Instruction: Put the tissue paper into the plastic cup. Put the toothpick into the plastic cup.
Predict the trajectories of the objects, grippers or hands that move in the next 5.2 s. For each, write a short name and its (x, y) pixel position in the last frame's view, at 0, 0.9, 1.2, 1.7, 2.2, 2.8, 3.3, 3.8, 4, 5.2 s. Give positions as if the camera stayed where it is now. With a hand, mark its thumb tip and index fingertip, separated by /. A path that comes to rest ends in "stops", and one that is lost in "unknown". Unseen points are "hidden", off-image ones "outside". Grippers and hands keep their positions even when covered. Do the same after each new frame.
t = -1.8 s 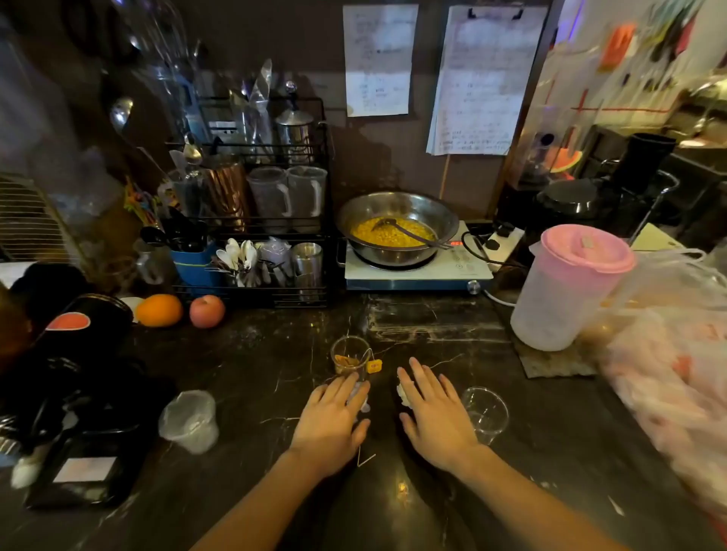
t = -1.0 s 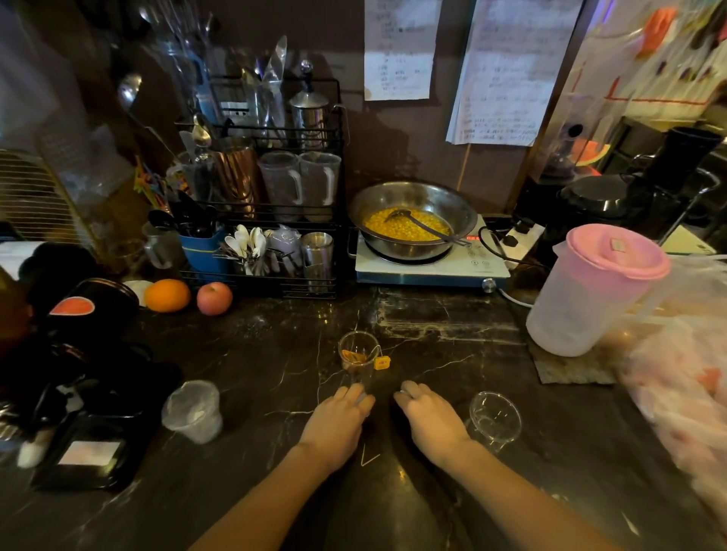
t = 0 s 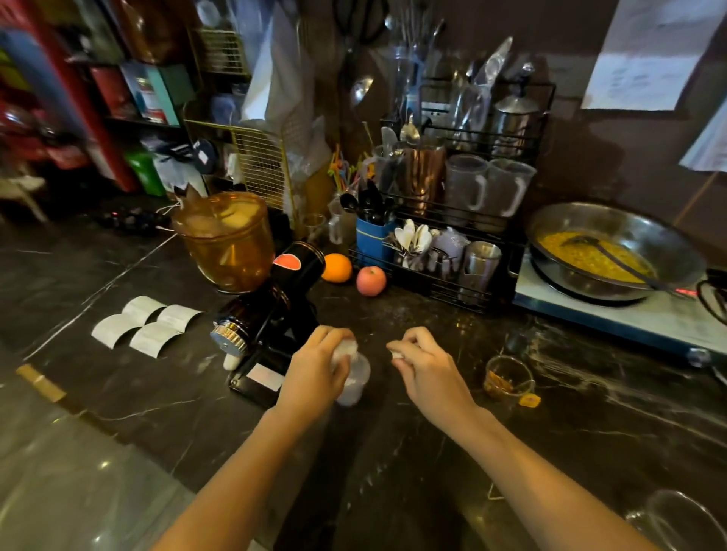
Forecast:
crumpled white tissue: (344, 350) (331, 365) (329, 372) hidden hidden hidden hidden hidden hidden hidden
crumpled white tissue: (396, 354) (348, 354) (343, 362) (359, 382) (362, 386) (354, 381) (348, 377) stops
wooden toothpick: (491, 490) (491, 490) (491, 490) (491, 490) (491, 490) (491, 490) (491, 490) (491, 490) (493, 490) (408, 393)
wooden toothpick: (498, 498) (498, 498) (498, 498) (498, 498) (498, 498) (498, 498) (498, 498) (498, 498) (496, 501) (417, 392)
left hand: (348, 357)/(354, 338) (335, 370)/(338, 359) (334, 377)/(336, 365) (352, 392)/(355, 373) (356, 395)/(361, 381) (376, 397)/(371, 345) (470, 474)/(471, 423) (495, 501)/(496, 475) (496, 501)/(498, 480) (408, 401)/(412, 395)
right hand: (395, 360)/(387, 344) (348, 360)/(342, 336) (346, 371)/(337, 342) (363, 376)/(342, 350) (358, 389)/(344, 344) (405, 399)/(417, 338) (512, 470)/(522, 422) (504, 511)/(500, 494) (505, 514)/(504, 507) (423, 392)/(416, 391)

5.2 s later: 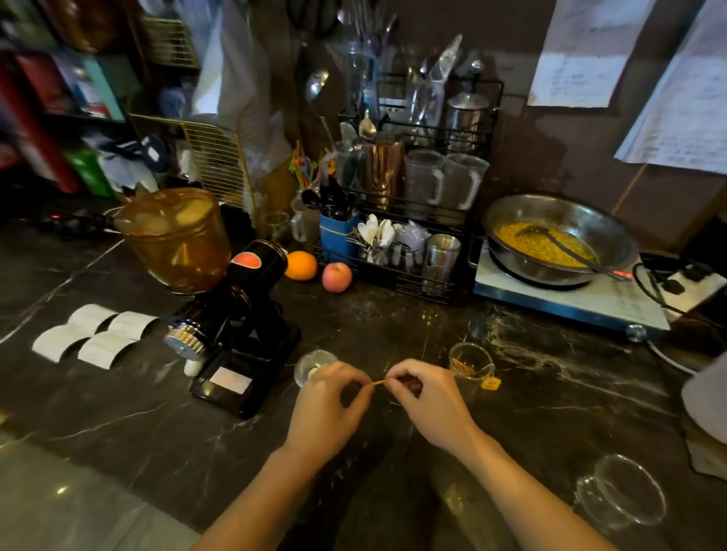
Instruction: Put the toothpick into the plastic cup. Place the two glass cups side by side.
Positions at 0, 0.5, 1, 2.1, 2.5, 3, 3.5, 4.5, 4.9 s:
wooden toothpick: (373, 384) (318, 369) hidden hidden hidden hidden hidden hidden hidden
wooden toothpick: (382, 382) (323, 362) hidden hidden hidden hidden hidden hidden hidden
empty clear glass cup: (621, 492) (621, 492) (621, 492) (621, 492) (621, 492) (621, 492) (617, 486) (609, 476) (603, 456)
left hand: (373, 391)/(376, 385) (319, 372)/(319, 368) (319, 377)/(315, 359) (322, 375)/(320, 355) (338, 368)/(331, 338) (406, 374)/(391, 326) (462, 398)/(446, 344) (501, 382)/(470, 332) (493, 379)/(472, 326)
right hand: (387, 381)/(380, 381) (328, 357)/(327, 359) (317, 363)/(320, 362) (322, 360)/(316, 347) (350, 350)/(353, 310) (432, 371)/(457, 320) (556, 439)/(608, 396) (579, 468)/(621, 443) (574, 453)/(615, 423)

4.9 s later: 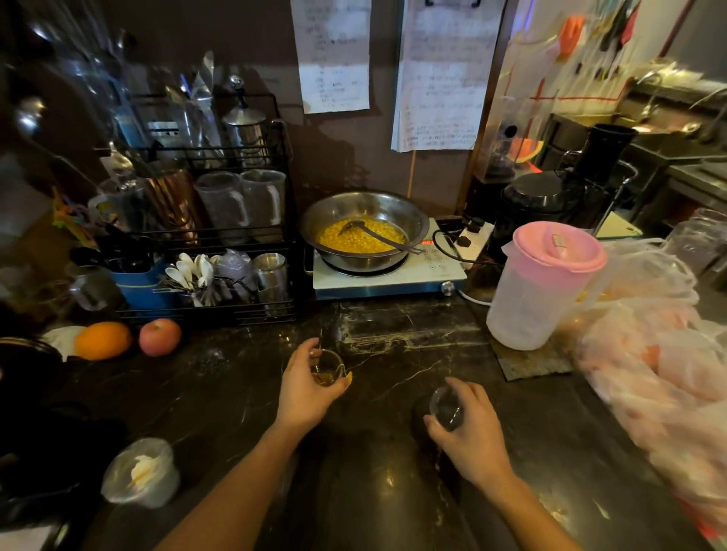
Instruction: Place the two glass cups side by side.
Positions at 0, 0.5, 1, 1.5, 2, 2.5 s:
glass cup with tea bag and yellow tag: (326, 368) (262, 364) (208, 350) (204, 328) stops
empty clear glass cup: (445, 408) (359, 364) (276, 335) (247, 321) (237, 321) (233, 325)
left hand: (347, 381)/(316, 338) (284, 377)/(251, 337) (228, 359)/(200, 329) (222, 334)/(198, 304) (220, 335)/(195, 303) (220, 340)/(196, 309)
right hand: (423, 418)/(446, 376) (345, 381)/(358, 333) (263, 354)/(274, 311) (235, 337)/(245, 301) (225, 337)/(237, 304) (221, 340)/(234, 309)

